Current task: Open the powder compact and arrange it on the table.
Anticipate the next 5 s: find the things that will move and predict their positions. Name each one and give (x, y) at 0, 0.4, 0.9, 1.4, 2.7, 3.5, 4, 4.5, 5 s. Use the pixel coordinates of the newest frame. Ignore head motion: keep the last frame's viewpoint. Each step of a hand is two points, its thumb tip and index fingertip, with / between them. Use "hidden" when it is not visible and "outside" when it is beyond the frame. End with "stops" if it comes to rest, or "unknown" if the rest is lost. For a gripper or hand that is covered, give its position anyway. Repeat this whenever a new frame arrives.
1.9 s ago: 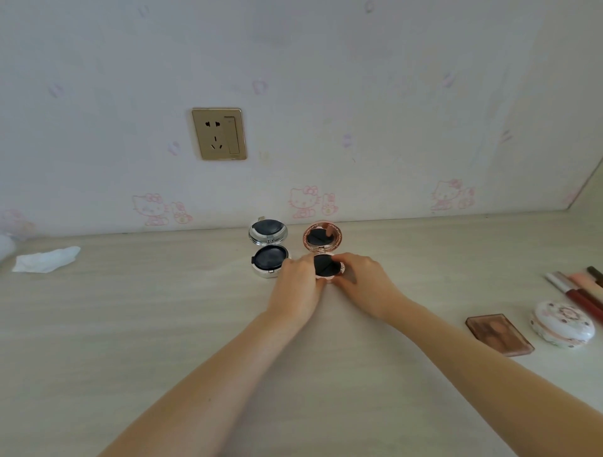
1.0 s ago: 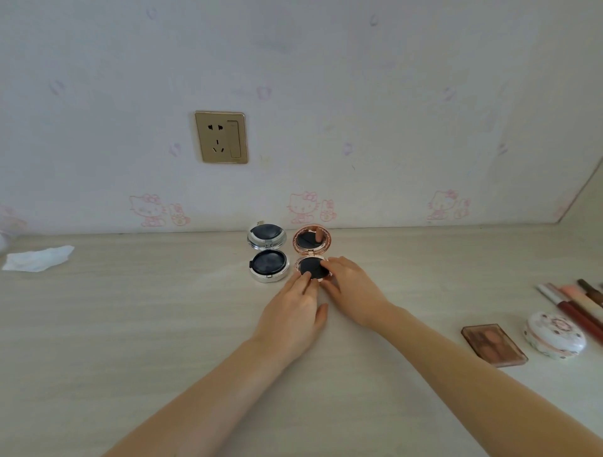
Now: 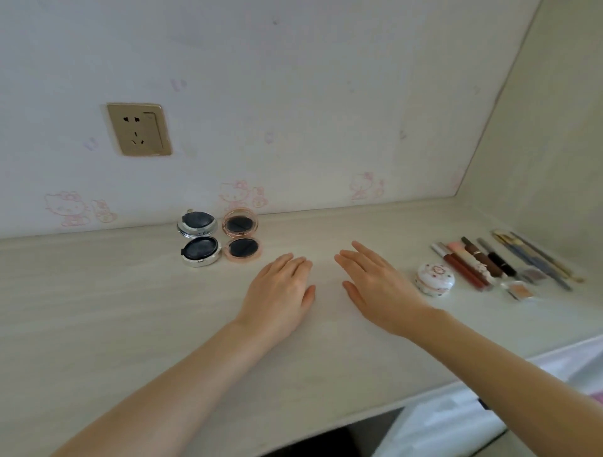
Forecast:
white patterned round compact: (435, 279) (435, 279) (436, 277) (434, 262) (228, 287) (218, 301) (219, 312) (225, 312) (231, 310)
left hand: (312, 283)/(309, 257) (407, 286)/(400, 264) (437, 285)/(422, 276) (435, 268)/(428, 256) (230, 299)/(229, 269) (217, 311)/(219, 284) (220, 332)/(221, 296) (222, 328)/(220, 299) (240, 332)/(226, 303)
right hand: (346, 280)/(340, 254) (440, 288)/(431, 262) (446, 289)/(437, 258) (447, 277)/(442, 254) (237, 298)/(233, 272) (227, 313)/(230, 283) (212, 338)/(223, 287) (225, 319)/(232, 279) (242, 306)/(236, 285)

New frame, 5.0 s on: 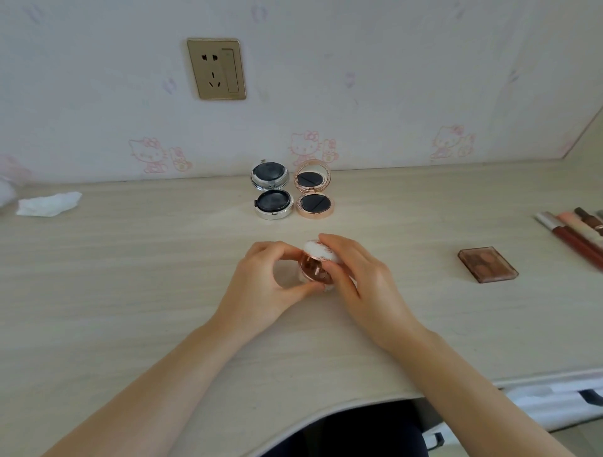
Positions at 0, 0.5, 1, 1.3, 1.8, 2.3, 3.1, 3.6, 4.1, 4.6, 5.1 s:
white patterned round compact: (318, 264) (320, 268) (320, 265) (320, 259) (334, 247) (361, 226) (362, 203) (353, 192) (351, 195) stops
left hand: (327, 286)/(311, 257) (332, 292)/(311, 268) (331, 292)/(305, 270) (329, 283)/(306, 266) (345, 260)/(320, 247) (372, 237)/(345, 230) (357, 230)/(348, 224) (335, 221)/(339, 216) (335, 220)/(338, 209) (339, 224)/(341, 220) (339, 230)/(340, 224)
right hand: (328, 261)/(320, 239) (329, 262)/(321, 240) (331, 247)/(317, 232) (329, 236)/(316, 226) (336, 220)/(328, 208) (368, 197)/(357, 193) (369, 182)/(358, 177) (357, 169)/(348, 166) (357, 168)/(348, 168) (357, 172)/(347, 169) (357, 177)/(348, 173)

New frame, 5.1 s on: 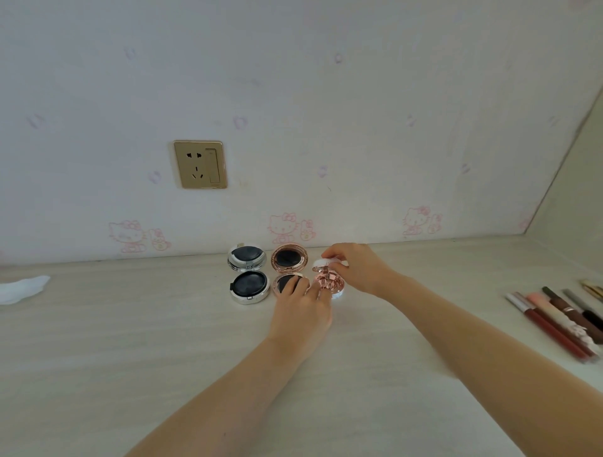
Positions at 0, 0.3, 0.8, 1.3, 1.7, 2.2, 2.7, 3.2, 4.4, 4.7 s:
brown four-pan eyeshadow palette: (465, 361) (465, 361) (465, 361) (465, 361) (493, 370) (471, 357) (387, 331) (282, 329) (238, 323) (241, 318)
left hand: (315, 316)/(316, 309) (316, 318)/(318, 310) (328, 323)/(330, 318) (410, 357)/(409, 355) (466, 363)/(448, 342) (461, 361)/(443, 327) (377, 339)/(364, 296) (278, 335)/(268, 298) (237, 334)/(235, 300) (237, 334)/(229, 296)
right hand: (332, 260)/(324, 255) (332, 262)/(324, 253) (366, 271)/(358, 254) (471, 329)/(455, 308) (517, 359)/(502, 330) (464, 361)/(449, 319) (389, 336)/(378, 299) (286, 337)/(283, 314) (258, 323)/(255, 300) (265, 315)/(258, 286)

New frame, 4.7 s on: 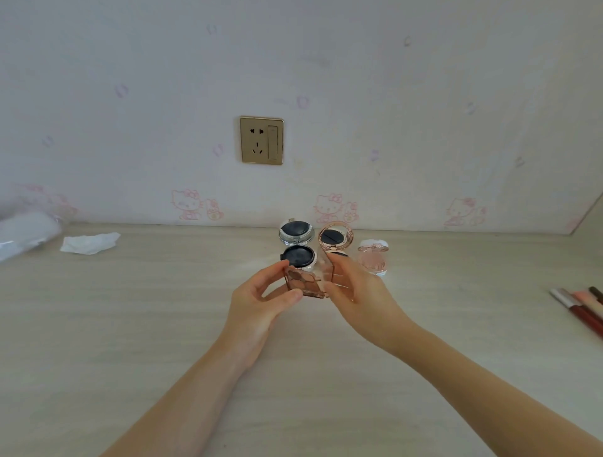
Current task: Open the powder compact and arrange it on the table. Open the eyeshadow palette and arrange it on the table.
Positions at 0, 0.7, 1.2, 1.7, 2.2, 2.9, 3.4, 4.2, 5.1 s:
brown four-pan eyeshadow palette: (309, 280) (319, 303) (311, 299) (308, 300) (302, 302) (299, 289) stops
left hand: (299, 295)/(291, 262) (302, 292)/(322, 297) (294, 288)/(308, 288) (284, 291)/(279, 277) (300, 318)/(299, 290) (283, 298)/(285, 292) (285, 311)/(289, 293) (444, 327)/(449, 319) outside
right hand: (324, 282)/(318, 255) (339, 285)/(318, 271) (316, 272)/(310, 262) (315, 267)/(309, 269) (310, 272)/(304, 268) (310, 257)/(303, 253) (322, 261)/(315, 249) (507, 322)/(492, 305) outside

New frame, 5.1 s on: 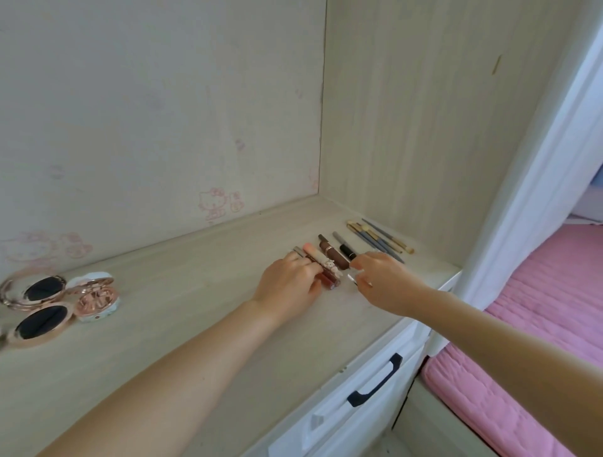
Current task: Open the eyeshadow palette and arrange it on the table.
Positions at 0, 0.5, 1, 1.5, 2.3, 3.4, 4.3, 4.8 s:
orange single eyeshadow in clear case: (353, 277) (367, 281) (340, 270) (226, 278) outside outside outside (16, 398)
left hand: (318, 276)/(323, 272) (366, 289)/(360, 274) (337, 282)/(336, 262) (216, 281)/(212, 263) outside outside/(7, 377) outside outside
right hand: (359, 273)/(353, 268) (369, 285)/(360, 263) (341, 276)/(334, 252) (227, 290)/(224, 260) outside outside (37, 356)/outside (45, 355)/(9, 369)

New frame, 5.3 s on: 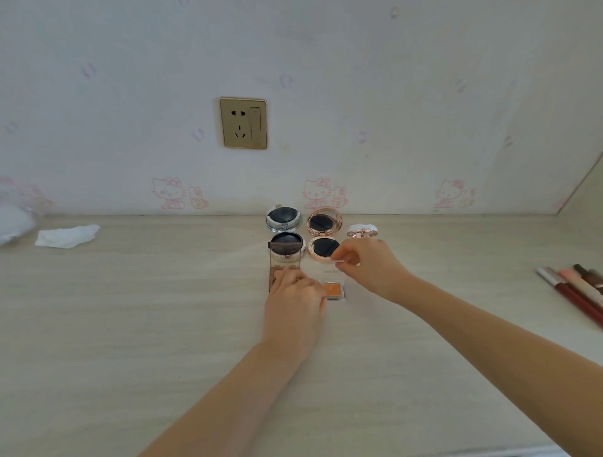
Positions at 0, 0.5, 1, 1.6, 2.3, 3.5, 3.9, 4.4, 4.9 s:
orange single eyeshadow in clear case: (333, 289) (326, 280) stops
mauve single eyeshadow in clear case: outside outside outside outside outside outside outside (541, 295) (424, 299)
left hand: (319, 311)/(321, 305) (311, 299)/(313, 297) (315, 285)/(316, 283) (403, 296)/(408, 283) outside outside outside (528, 293)/(524, 284) (417, 289)/(417, 290)
right hand: (342, 264)/(334, 259) (338, 254)/(331, 254) (341, 253)/(330, 246) (435, 279)/(424, 264) outside outside outside (539, 315)/(557, 269) (421, 316)/(421, 270)

